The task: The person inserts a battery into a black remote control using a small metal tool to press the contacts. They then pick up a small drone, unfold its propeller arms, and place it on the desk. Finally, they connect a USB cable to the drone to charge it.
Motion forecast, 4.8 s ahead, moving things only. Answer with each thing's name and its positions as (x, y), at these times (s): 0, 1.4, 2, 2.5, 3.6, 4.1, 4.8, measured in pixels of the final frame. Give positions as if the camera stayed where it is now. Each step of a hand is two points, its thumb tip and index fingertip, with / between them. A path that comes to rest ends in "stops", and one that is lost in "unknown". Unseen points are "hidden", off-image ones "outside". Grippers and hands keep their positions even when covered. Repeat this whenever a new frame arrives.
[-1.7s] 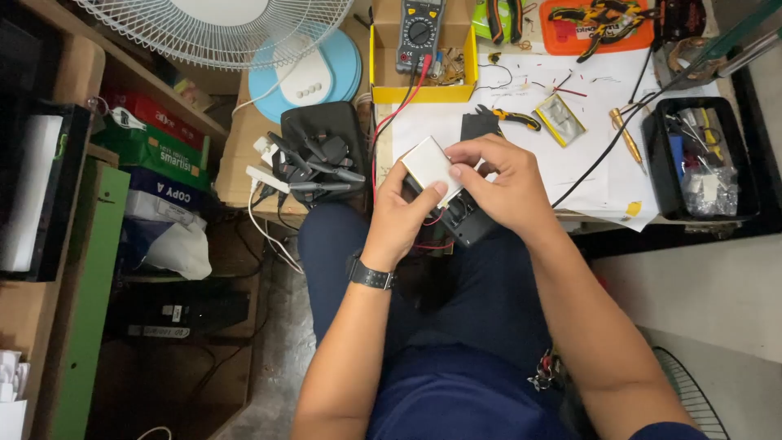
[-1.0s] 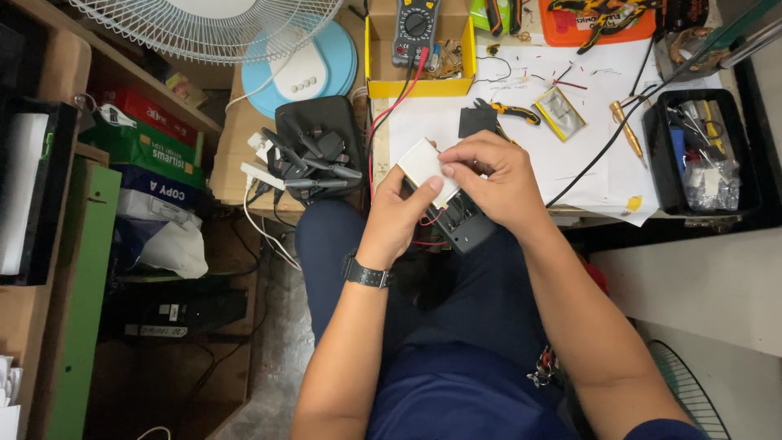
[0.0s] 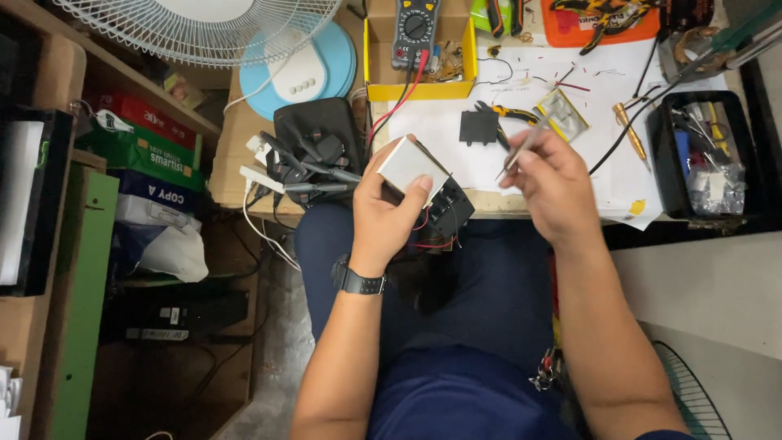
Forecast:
black remote controller: (437, 198) (426, 199) (427, 201) (425, 208) (425, 214) stops
flat battery with white face and yellow edge: (412, 170) (399, 172) (396, 172) (397, 179) stops
metal tweezers: (524, 147) (480, 208) (481, 212) (482, 201) (479, 211) stops
left hand: (427, 181)/(411, 147) (414, 179)/(398, 145) (414, 180)/(394, 145) (418, 191)/(402, 148) stops
right hand: (521, 156)/(513, 142) (466, 225)/(466, 202) (464, 227)/(467, 210) (468, 208)/(482, 197) (460, 222)/(474, 212) (456, 225)/(470, 214) (462, 222)/(474, 212)

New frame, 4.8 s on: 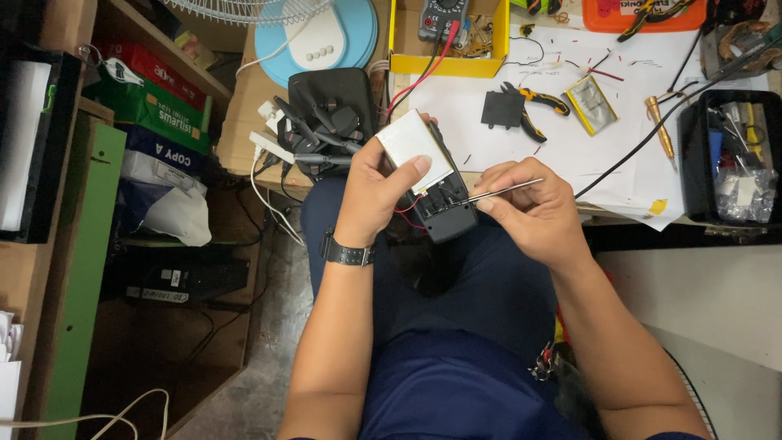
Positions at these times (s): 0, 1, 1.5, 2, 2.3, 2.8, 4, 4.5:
left hand: (435, 161)/(425, 123) (434, 156)/(423, 126) (440, 157)/(425, 139) stops
right hand: (480, 203)/(494, 193) (476, 205)/(489, 194) (472, 206)/(480, 199) (473, 205)/(481, 195) (473, 204)/(480, 191) (470, 205)/(479, 195) (471, 201)/(479, 192) (474, 202)/(485, 192)

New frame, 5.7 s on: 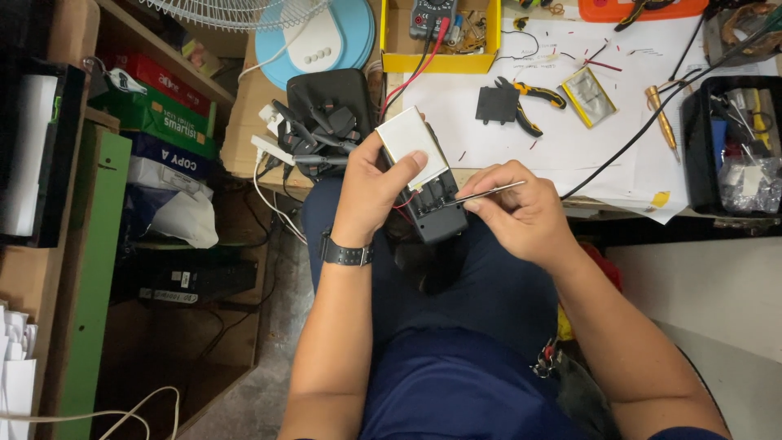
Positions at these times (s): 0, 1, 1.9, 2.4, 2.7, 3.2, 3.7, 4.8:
flat battery with white face and yellow edge: (412, 147) (394, 161) (396, 158) (394, 157) (392, 159) (394, 158) (402, 149) (395, 147)
left hand: (432, 149)/(417, 136) (416, 175)/(408, 126) (423, 172)/(411, 122) (420, 171)/(409, 121) (415, 172)/(403, 123) (420, 172)/(409, 124) (428, 160)/(412, 111) (416, 160)/(398, 112)

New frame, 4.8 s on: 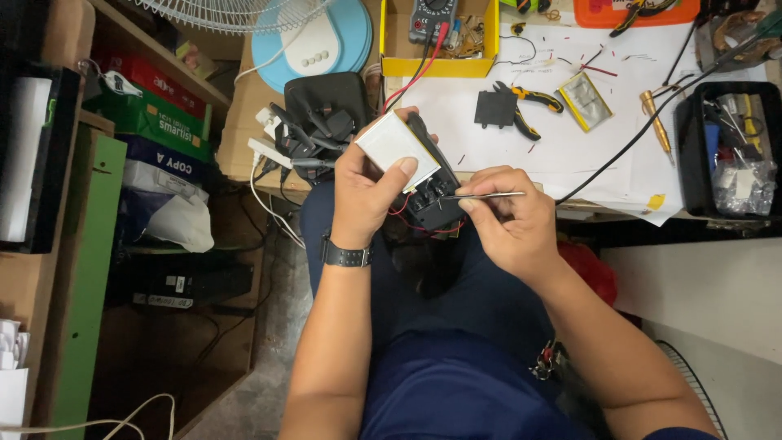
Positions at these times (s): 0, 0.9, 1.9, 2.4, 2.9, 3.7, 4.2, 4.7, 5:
black remote controller: (431, 183) (430, 184) (424, 136) (440, 131) (448, 120) (388, 151) (388, 153) (392, 158) (392, 160)
flat battery with white face and yellow edge: (397, 150) (400, 151) (442, 148) (459, 173) (471, 192) (423, 182) (441, 170) (445, 173) (437, 177)
metal tweezers: (484, 196) (483, 191) (478, 130) hidden hidden (483, 128) stops
left hand: (419, 163)/(401, 115) (416, 160)/(397, 116) (434, 164)/(424, 88) (472, 206)/(507, 195) (434, 192)/(472, 163) (406, 163)/(402, 148) (409, 168)/(408, 149) (415, 172)/(412, 152) (420, 183)/(406, 150)
right hand: (464, 198)/(475, 193) (460, 195)/(472, 190) (490, 143)/(481, 112) (504, 160)/(484, 142) (494, 152)/(491, 127) (413, 216)/(423, 176) (455, 181)/(462, 153) (452, 178)/(469, 158) (445, 188)/(456, 170)

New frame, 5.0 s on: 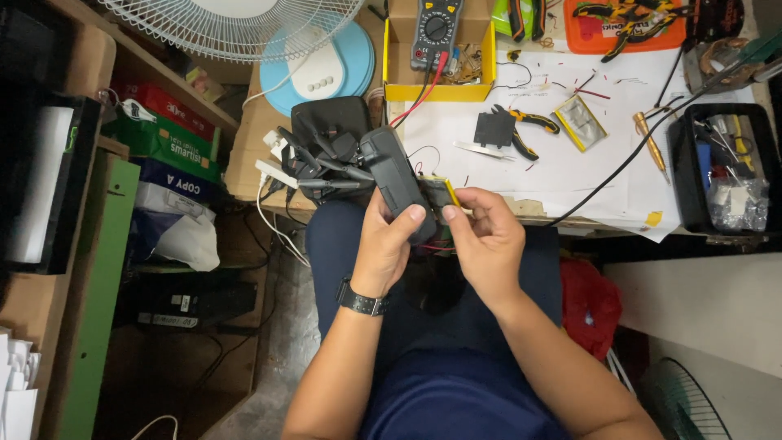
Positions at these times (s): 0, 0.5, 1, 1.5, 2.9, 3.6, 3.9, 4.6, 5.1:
black remote controller: (397, 182) (400, 177) (441, 163) (451, 175) (429, 211) (436, 189) (440, 167) (443, 168) (446, 171)
left hand: (424, 204)/(410, 172) (430, 198)/(401, 168) (431, 202)/(406, 170) (398, 209)/(407, 182) (409, 232)/(415, 172) (413, 207)/(425, 151) (416, 183)/(432, 130) (429, 187)/(428, 135) (434, 190)/(424, 137)
right hand: (448, 208)/(458, 191) (417, 238)/(440, 188) (468, 208)/(469, 176) (509, 188)/(493, 166) (493, 189)/(463, 174) (508, 164)/(482, 150) (503, 147)/(481, 133) stops

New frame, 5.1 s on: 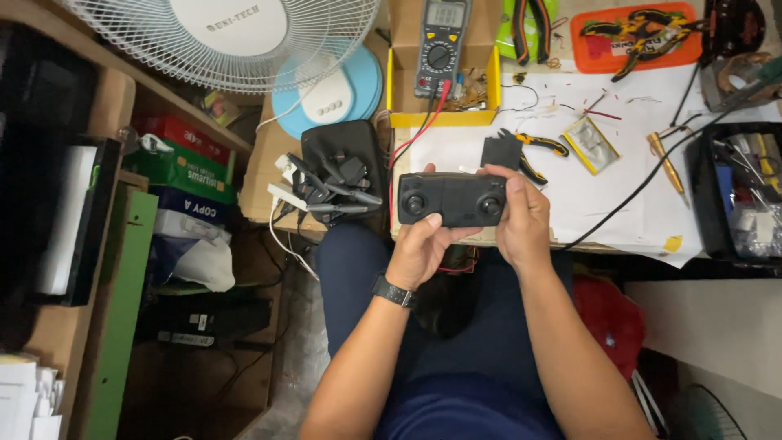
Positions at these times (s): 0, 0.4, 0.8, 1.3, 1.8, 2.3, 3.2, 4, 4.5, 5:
black remote controller: (452, 200) (450, 199) (451, 199) (447, 197) (375, 215) (377, 228) (449, 216) (440, 221) stops
left hand: (439, 220)/(429, 166) (433, 217)/(432, 165) (432, 218)/(433, 165) (433, 216)/(434, 164) (357, 237)/(361, 179) (361, 247)/(375, 214) (437, 233)/(428, 176) (428, 247)/(426, 178) (421, 242)/(422, 183) (423, 239)/(425, 186)
right hand: (515, 175)/(490, 164) (516, 179)/(492, 167) (516, 180)/(493, 168) (513, 177)/(499, 159) (471, 180)/(458, 158) (432, 210)/(417, 191) (500, 201)/(491, 186) (496, 217)/(489, 198) (489, 218)/(483, 200) (490, 216)/(484, 200)

